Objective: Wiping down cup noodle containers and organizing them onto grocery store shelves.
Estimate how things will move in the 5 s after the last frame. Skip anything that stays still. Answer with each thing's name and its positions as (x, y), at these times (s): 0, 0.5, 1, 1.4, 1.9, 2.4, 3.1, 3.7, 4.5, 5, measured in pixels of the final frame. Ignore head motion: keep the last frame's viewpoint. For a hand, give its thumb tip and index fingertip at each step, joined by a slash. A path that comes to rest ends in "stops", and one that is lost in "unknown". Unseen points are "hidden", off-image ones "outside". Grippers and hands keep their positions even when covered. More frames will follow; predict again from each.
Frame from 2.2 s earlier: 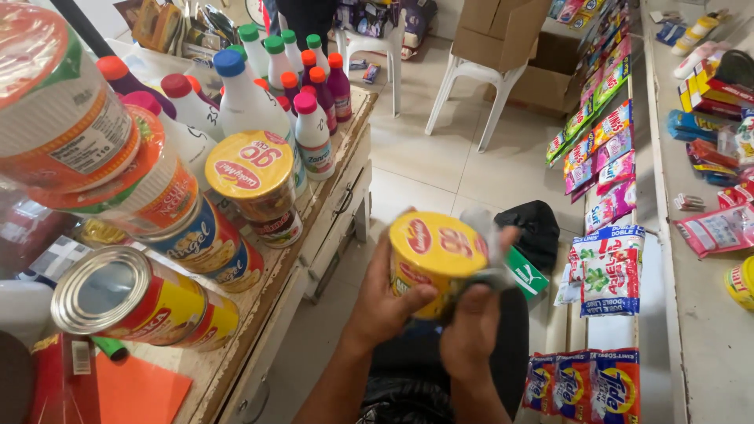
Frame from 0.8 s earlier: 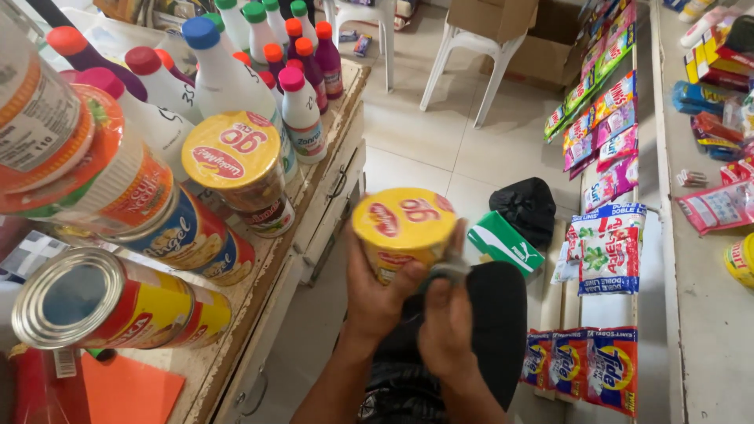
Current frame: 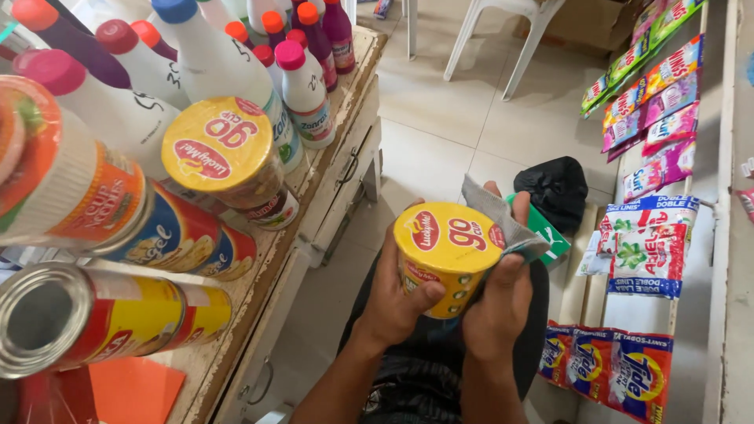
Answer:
yellow Lucky Me Go noodle cup: (447, 256) (448, 258) (423, 254) (435, 260) (477, 287) (510, 306) (497, 296) (497, 293) (501, 287) (508, 309)
gray and blue wiping cloth: (504, 224) (505, 224) (479, 270) (491, 293) (552, 299) (595, 305) (561, 283) (541, 334) (548, 324) (562, 338)
left hand: (444, 288)/(420, 210) (441, 290)/(424, 210) (422, 287)/(397, 206) (438, 300)/(400, 204) (478, 329)/(443, 226) (518, 356)/(469, 236) (515, 352)/(461, 237) (512, 349)/(456, 240) (520, 337)/(482, 240) (507, 396)/(477, 242)
right hand: (513, 263)/(519, 200) (516, 267)/(498, 229) (476, 289)/(494, 220) (491, 318)/(512, 236) (553, 321)/(564, 245) (614, 333)/(656, 259) (562, 322)/(531, 269) (536, 363)/(576, 279) (542, 360)/(565, 308) (595, 340)/(578, 280)

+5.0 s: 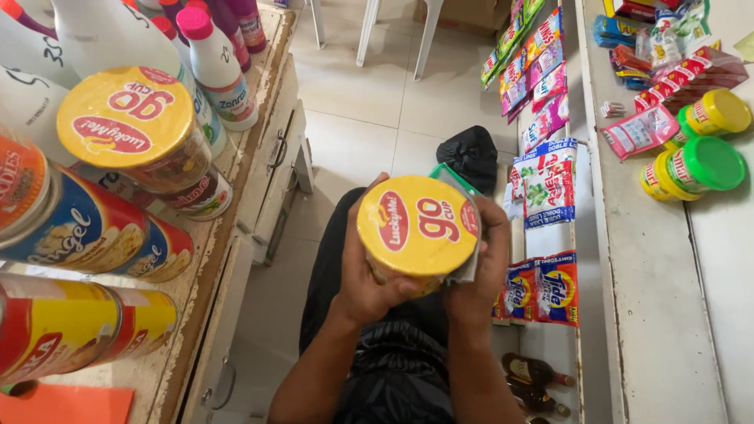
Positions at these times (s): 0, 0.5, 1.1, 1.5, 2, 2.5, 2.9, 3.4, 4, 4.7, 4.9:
yellow Lucky Me Go noodle cup: (418, 234) (411, 210) (433, 232) (411, 238) (413, 246) (422, 237) (477, 251) (505, 238) (564, 222) (510, 187) (498, 192)
gray and blue wiping cloth: (468, 253) (456, 223) (489, 224) (436, 220) (441, 236) (453, 228) (500, 219) (546, 212) (613, 192) (550, 161) (526, 159)
left hand: (418, 295)/(383, 179) (434, 248)/(371, 172) (448, 287)/(401, 184) (441, 271)/(414, 194) (440, 280)/(410, 201) (451, 281)/(412, 201) (480, 308)/(461, 213) (502, 295)/(469, 196) (567, 266)/(537, 190) (523, 230)/(485, 157) (519, 231)/(469, 168)
right hand: (488, 245)/(476, 206) (434, 255)/(450, 210) (463, 279)/(480, 231) (471, 292)/(430, 219) (457, 268)/(433, 226) (481, 265)/(446, 213) (567, 245)/(495, 213) (624, 228)/(536, 209) (705, 221)/(595, 181) (609, 161)/(530, 151) (586, 159)/(505, 153)

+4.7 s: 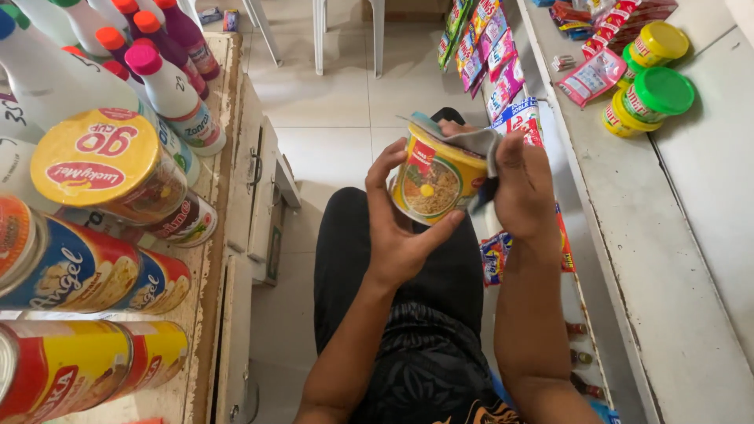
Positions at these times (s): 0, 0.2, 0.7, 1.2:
gray and blue wiping cloth: (467, 144) (442, 148) (449, 151) (474, 163)
right hand: (515, 133)/(450, 137) (492, 136)/(425, 145) (482, 129)/(464, 188) (506, 126)/(507, 182)

